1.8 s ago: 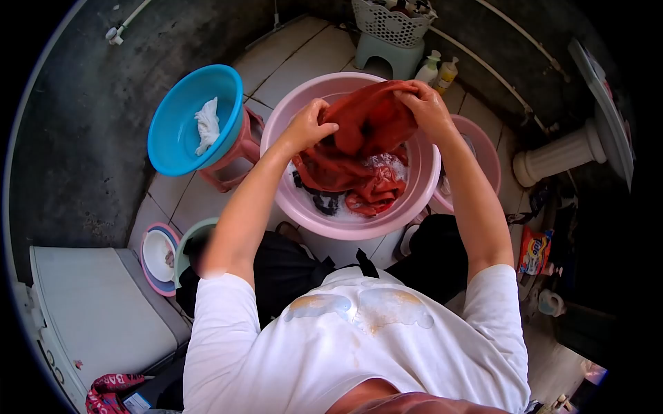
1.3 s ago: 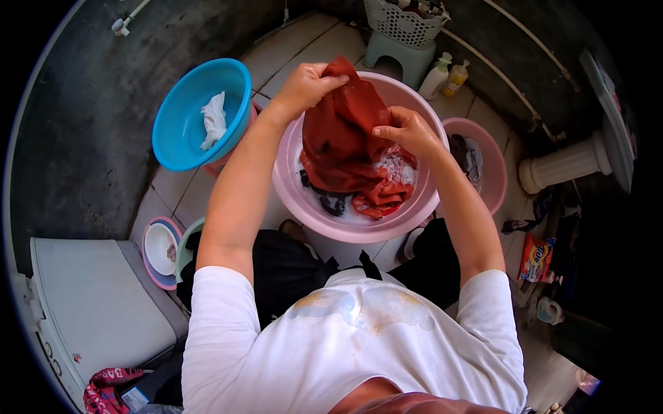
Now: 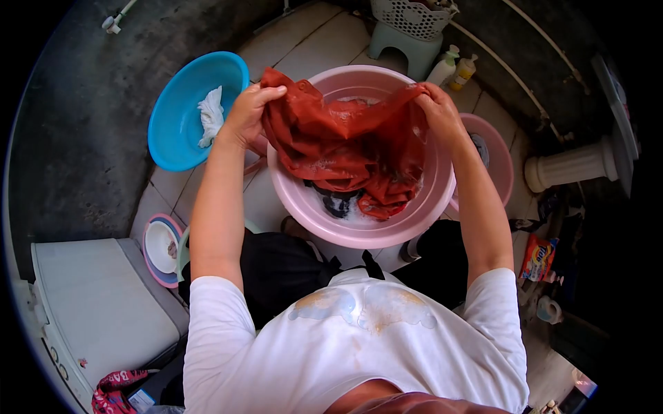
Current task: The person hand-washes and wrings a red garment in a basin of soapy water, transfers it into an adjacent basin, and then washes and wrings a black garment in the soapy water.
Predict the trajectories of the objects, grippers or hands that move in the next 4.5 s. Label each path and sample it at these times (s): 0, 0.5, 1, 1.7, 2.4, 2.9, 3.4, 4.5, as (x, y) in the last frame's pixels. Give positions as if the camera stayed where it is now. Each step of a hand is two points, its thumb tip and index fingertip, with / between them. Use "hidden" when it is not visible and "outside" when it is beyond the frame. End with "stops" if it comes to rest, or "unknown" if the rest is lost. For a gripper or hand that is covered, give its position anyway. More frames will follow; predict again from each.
red garment: (347, 143) (362, 136) (341, 94) (355, 159) (344, 153) (355, 173) (348, 155) (342, 159)
left hand: (281, 87)/(290, 83) (362, 85)/(367, 78) outside (376, 141)/(373, 123) (362, 171)/(362, 151) (345, 152)/(370, 163) (362, 156)/(368, 154) (375, 143)/(367, 139)
right hand: (416, 94)/(410, 91) (385, 83)/(384, 70) (413, 63)/(404, 56) (389, 153)/(391, 146) (375, 176)/(380, 149) (347, 200)/(346, 180) (353, 166)/(357, 141) (381, 159)/(387, 153)

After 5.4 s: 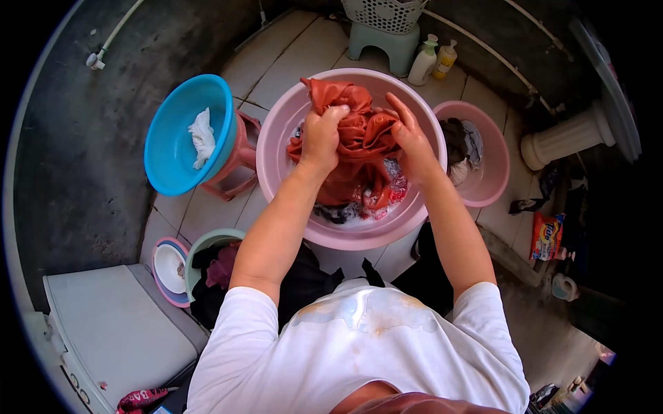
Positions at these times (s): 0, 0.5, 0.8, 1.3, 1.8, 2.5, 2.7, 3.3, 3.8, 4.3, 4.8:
red garment: (354, 140) (338, 157) (334, 162) (348, 143) (348, 153) (352, 145) (354, 140) (362, 173) (365, 162) (352, 170) (347, 172)
left hand: (345, 109)/(350, 99) (333, 135)/(359, 139) (340, 150)/(353, 149) (342, 132)/(340, 116) (359, 154)/(369, 153) (340, 142)/(348, 135) (362, 148)/(369, 135) (333, 142)/(349, 137) (342, 152)/(353, 137) (302, 161)/(299, 148) (335, 158)/(334, 134)
right hand: (392, 123)/(388, 100) (357, 179)/(346, 166) (351, 155)/(359, 137) (391, 145)/(386, 117) (376, 154)/(374, 130) (397, 119)/(380, 107) (411, 116)/(392, 103) (333, 166)/(331, 143) (378, 126)/(372, 117) (415, 152)/(408, 147) (366, 158)/(365, 148)

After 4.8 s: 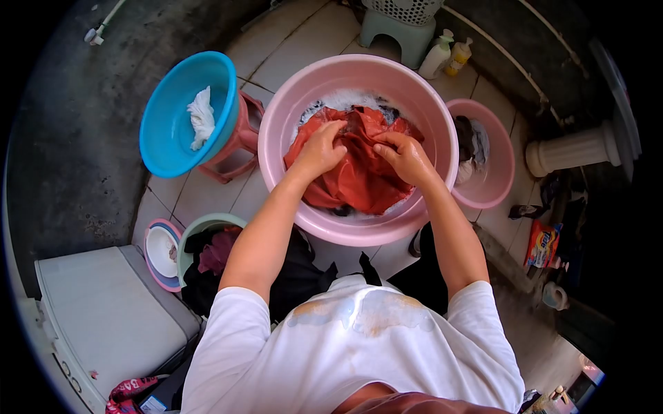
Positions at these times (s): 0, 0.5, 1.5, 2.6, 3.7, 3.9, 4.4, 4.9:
red garment: (354, 164) (365, 158) (358, 165) (358, 160) (340, 152) (343, 151) (359, 151) (355, 158)
left hand: (342, 148)/(343, 122) (308, 115)/(322, 108) (354, 129)/(360, 106) (360, 142)/(353, 123) (356, 147)/(363, 145) (346, 141)/(356, 139) (338, 124)/(337, 134) (353, 146)/(357, 128)
right hand: (376, 150)/(375, 140) (428, 119)/(419, 117) (388, 137)/(390, 119) (371, 136)/(378, 132) (359, 142)/(370, 141) (337, 155)/(347, 144) (387, 135)/(387, 126) (385, 145)/(380, 128)

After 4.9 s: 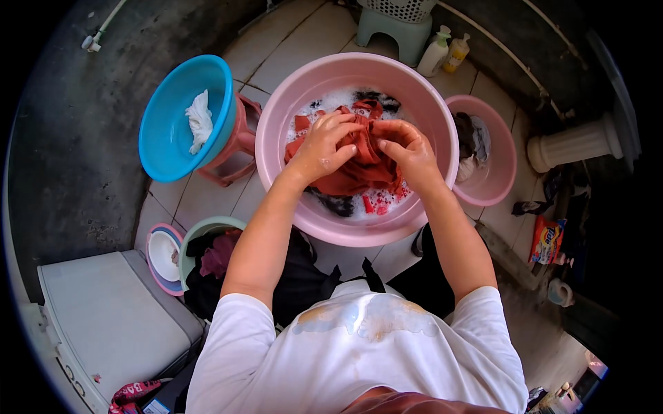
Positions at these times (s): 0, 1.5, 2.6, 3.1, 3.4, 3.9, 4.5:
red garment: (352, 157) (353, 161) (354, 148) (356, 161) (362, 158) (368, 146) (356, 164)
left hand: (350, 145)/(354, 127) (333, 147)/(345, 141) (282, 124)/(305, 118) (361, 138)/(365, 140) (350, 144)/(345, 145) (316, 122)/(317, 122) (357, 144)/(360, 142)
right hand: (382, 143)/(377, 126) (388, 152)/(387, 145) (429, 115)/(425, 109) (382, 140)/(381, 122) (398, 136)/(399, 117) (442, 118)/(443, 102) (368, 158)/(368, 131)

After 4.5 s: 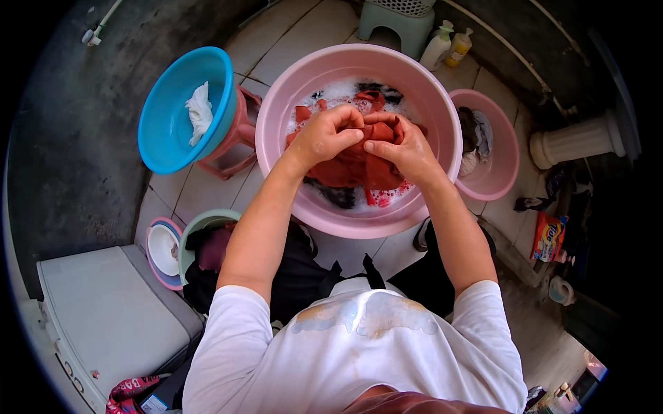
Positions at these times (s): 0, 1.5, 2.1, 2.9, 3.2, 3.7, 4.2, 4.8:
red garment: (357, 153) (360, 98) (361, 153) (359, 141) (344, 142) (344, 146) (362, 134) (368, 138)
left hand: (359, 133)/(361, 131) (354, 118)/(345, 83) (352, 125)/(349, 115) (348, 112)/(368, 119) (352, 123)/(362, 126) (350, 119)/(360, 120) (391, 141)/(399, 136) (365, 128)/(371, 122)
right hand: (370, 147)/(370, 120) (364, 36)/(369, 17) (369, 125)/(372, 111) (332, 170)/(325, 148) (358, 122)/(358, 104) (354, 125)/(358, 113) (380, 135)/(379, 104) (378, 122)/(381, 105)

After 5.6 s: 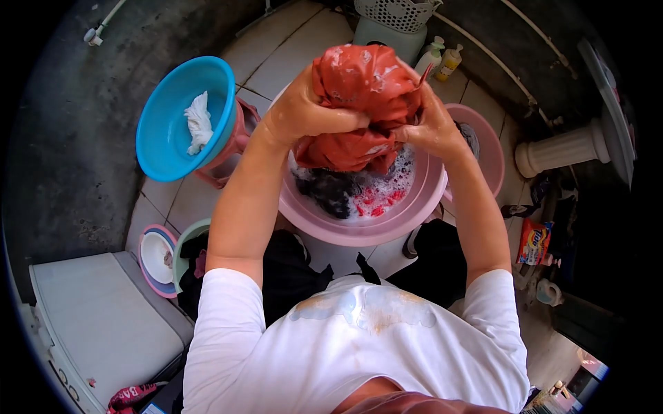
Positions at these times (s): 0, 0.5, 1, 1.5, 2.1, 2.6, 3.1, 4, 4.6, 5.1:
red garment: (360, 106) (344, 141) (349, 140) (361, 131) (368, 124) (364, 110) (356, 127) (368, 126) (359, 111) (357, 148)
left hand: (359, 124)/(371, 80) (314, 120)/(307, 108) (345, 113)/(344, 100) (358, 101)/(360, 83) (384, 95)/(388, 78) (342, 30)/(356, 33) (341, 43)/(353, 47) (337, 108)/(333, 99) outside (328, 126)/(337, 98)
right hand: (388, 134)/(397, 66) (388, 117)/(387, 107) (377, 127)/(392, 112) (413, 89)/(403, 84) (416, 59)/(410, 52) (436, 46)/(425, 33) (405, 82)/(398, 67) (413, 71)/(414, 67) (379, 26)/outside (393, 100)/(380, 81)

